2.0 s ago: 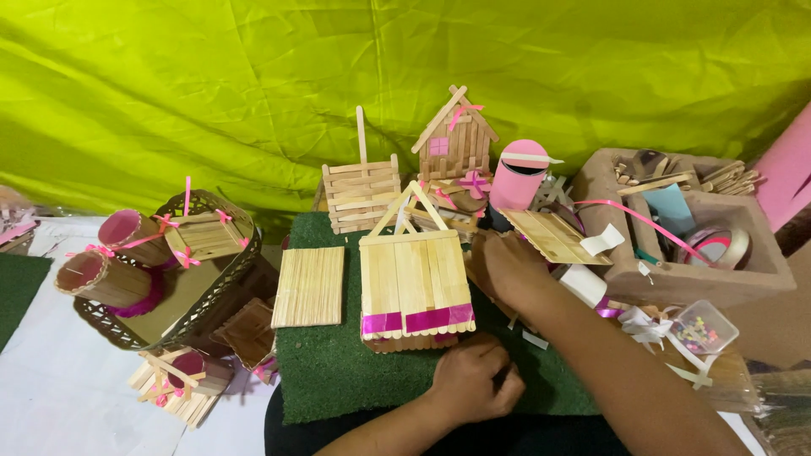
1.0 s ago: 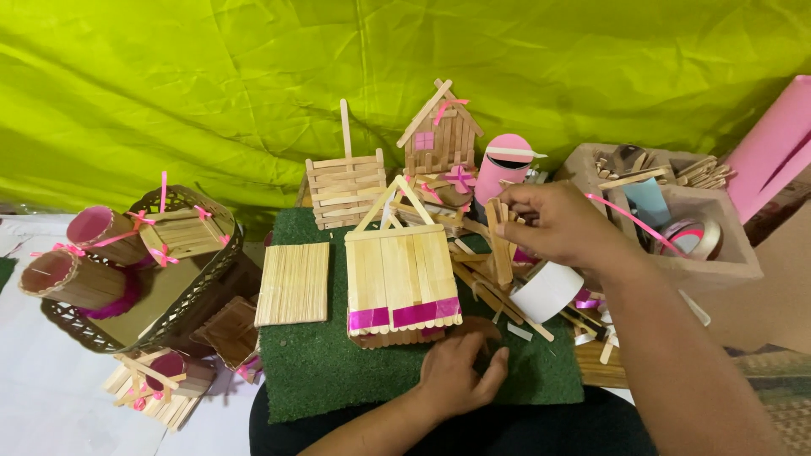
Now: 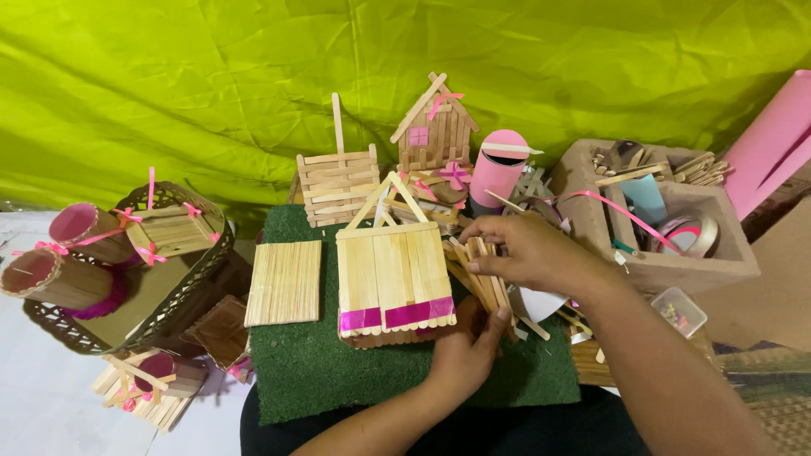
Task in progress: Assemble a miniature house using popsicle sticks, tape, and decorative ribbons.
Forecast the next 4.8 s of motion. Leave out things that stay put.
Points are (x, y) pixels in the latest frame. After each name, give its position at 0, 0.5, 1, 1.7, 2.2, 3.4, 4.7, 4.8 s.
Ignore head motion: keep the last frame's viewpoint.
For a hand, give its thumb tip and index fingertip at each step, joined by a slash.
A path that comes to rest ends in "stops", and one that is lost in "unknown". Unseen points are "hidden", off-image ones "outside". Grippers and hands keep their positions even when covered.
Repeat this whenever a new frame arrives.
bunch of popsicle sticks: (488, 279) (483, 289) (462, 285) (452, 289) (462, 287) (444, 280) (405, 266) (405, 266)
single popsicle stick: hidden hidden hidden (476, 295) (482, 278) (521, 279) (375, 312) (375, 314)
single popsicle stick: hidden hidden hidden hidden hidden (600, 274) (467, 312) (467, 309)
flat popsicle stick panel with tape strips: (512, 205) (541, 205) (500, 237) stops
left hand: (503, 311)/(499, 307) (491, 319)/(494, 329) (469, 325)/(479, 318) (458, 325)/(472, 335) (472, 330)/(477, 325) (469, 325)/(443, 294) (320, 323)/(323, 307) (323, 324)/(325, 308)
right hand: (469, 268)/(460, 242) (489, 228)/(478, 216) (463, 308)/(476, 282) (469, 303)/(473, 291) (480, 294)/(482, 283) (547, 276)/(552, 265) (427, 315)/(424, 298) (427, 314)/(424, 297)

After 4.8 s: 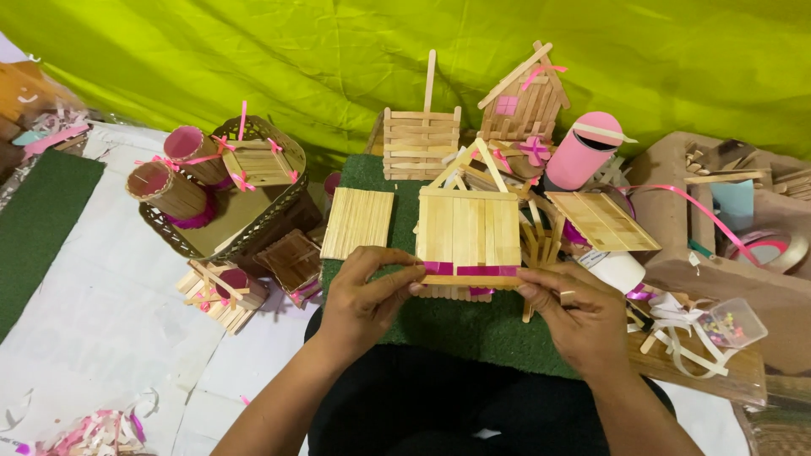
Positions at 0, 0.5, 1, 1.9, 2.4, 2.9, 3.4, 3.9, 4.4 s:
single popsicle stick: (566, 294) (559, 294) (554, 287) (551, 287) (566, 292) (551, 265) (561, 259) (567, 253) (565, 251)
left hand: (417, 282)/(423, 267) (418, 285)/(421, 268) (419, 282)/(424, 268) (419, 281)/(424, 269) (420, 281)/(425, 269) (422, 283)/(424, 269) (429, 290)/(427, 276) (432, 281)/(430, 283) (457, 290)/(457, 288)
right hand: (520, 290)/(520, 273) (518, 292)/(517, 276) (515, 284)/(513, 277) (509, 287)/(513, 288) (514, 288)/(512, 278) (514, 285)/(529, 260) (515, 283)/(539, 257) stops

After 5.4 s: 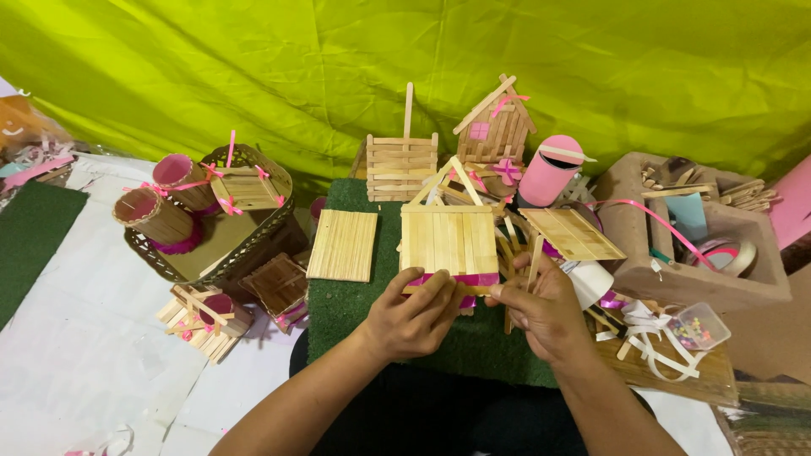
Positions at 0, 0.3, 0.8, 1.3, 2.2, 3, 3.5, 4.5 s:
single popsicle stick: (535, 262) (534, 263) (533, 262) (535, 262) (523, 280) (468, 315) (466, 316) (515, 285)
left hand: (459, 298)/(462, 290) (456, 294)/(459, 284) (452, 294)/(459, 286) (461, 286)/(466, 284) (449, 279)/(462, 300) (458, 282)/(460, 278) stops
right hand: (494, 290)/(513, 265) (493, 290)/(513, 266) (492, 290)/(512, 267) (494, 290)/(514, 266) (493, 288)/(494, 286) (464, 293)/(467, 282) (463, 291)/(468, 281) (509, 298)/(495, 274)

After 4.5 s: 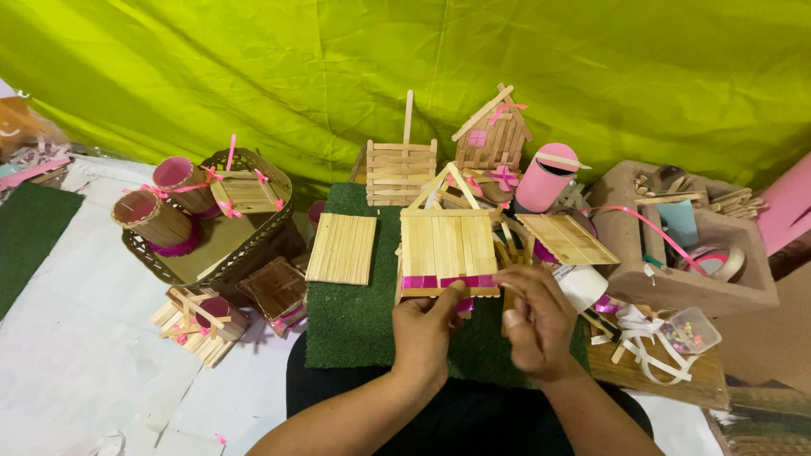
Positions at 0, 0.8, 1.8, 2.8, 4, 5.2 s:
single popsicle stick: (513, 291) (516, 249) hidden (515, 296) (527, 289) (481, 337)
left hand: (460, 285)/(465, 294) (467, 290)/(466, 296) (500, 345)/(498, 330) (491, 335)/(498, 317) (510, 319)/(503, 313) (454, 334)/(453, 319)
right hand: (508, 303)/(494, 280) (531, 270)/(527, 280) (510, 312)/(531, 301) (500, 326)/(502, 335) (516, 322)/(516, 324) (524, 348)/(508, 337)

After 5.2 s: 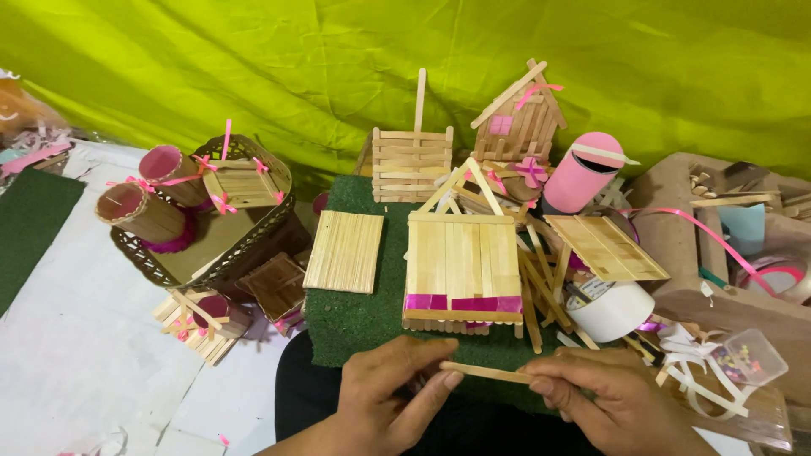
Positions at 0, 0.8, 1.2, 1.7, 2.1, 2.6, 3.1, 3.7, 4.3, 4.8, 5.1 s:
single popsicle stick: (488, 372) (484, 332) (472, 294) (464, 300) stops
left hand: (455, 373)/(455, 353) (408, 342)/(390, 316) (420, 313)/(409, 314) (417, 309)/(409, 321) (412, 322)/(412, 318) (415, 319)/(414, 315) (420, 319)/(419, 314) (422, 317)/(426, 310) stops
right hand: (538, 383)/(520, 368) (536, 341)/(540, 318) (524, 310)/(524, 285) (517, 309)/(515, 283) (516, 309)/(513, 284) (512, 311)/(508, 289) (513, 309)/(504, 293) (536, 300)/(521, 287) (527, 309)/(520, 296) (524, 310)/(520, 296) (518, 314)/(518, 300)

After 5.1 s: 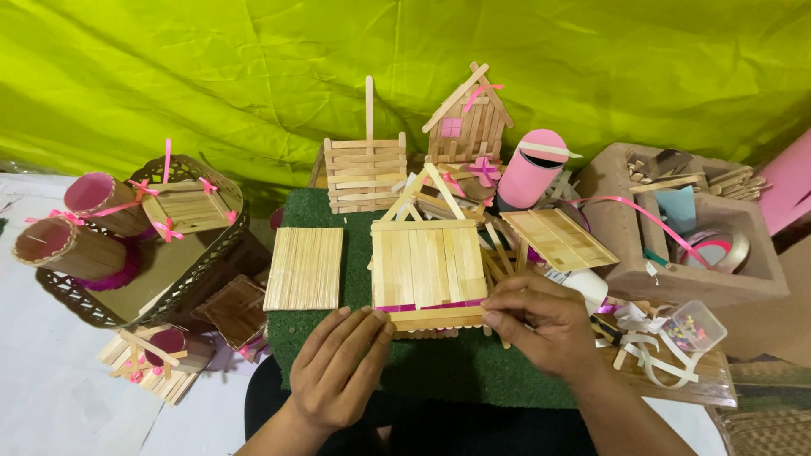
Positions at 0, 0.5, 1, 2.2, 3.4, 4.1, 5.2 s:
left hand: (391, 338)/(392, 328) (398, 330)/(396, 323) (403, 323)/(399, 323) (431, 332)/(432, 319) (432, 326)/(431, 319) (442, 325)/(431, 318) (387, 325)/(374, 308)
right hand: (486, 320)/(484, 306) (477, 323)/(480, 308) (459, 316)/(458, 311) (456, 317)/(455, 312) (468, 324)/(481, 300) (471, 307)/(470, 299) (471, 303)/(473, 302)

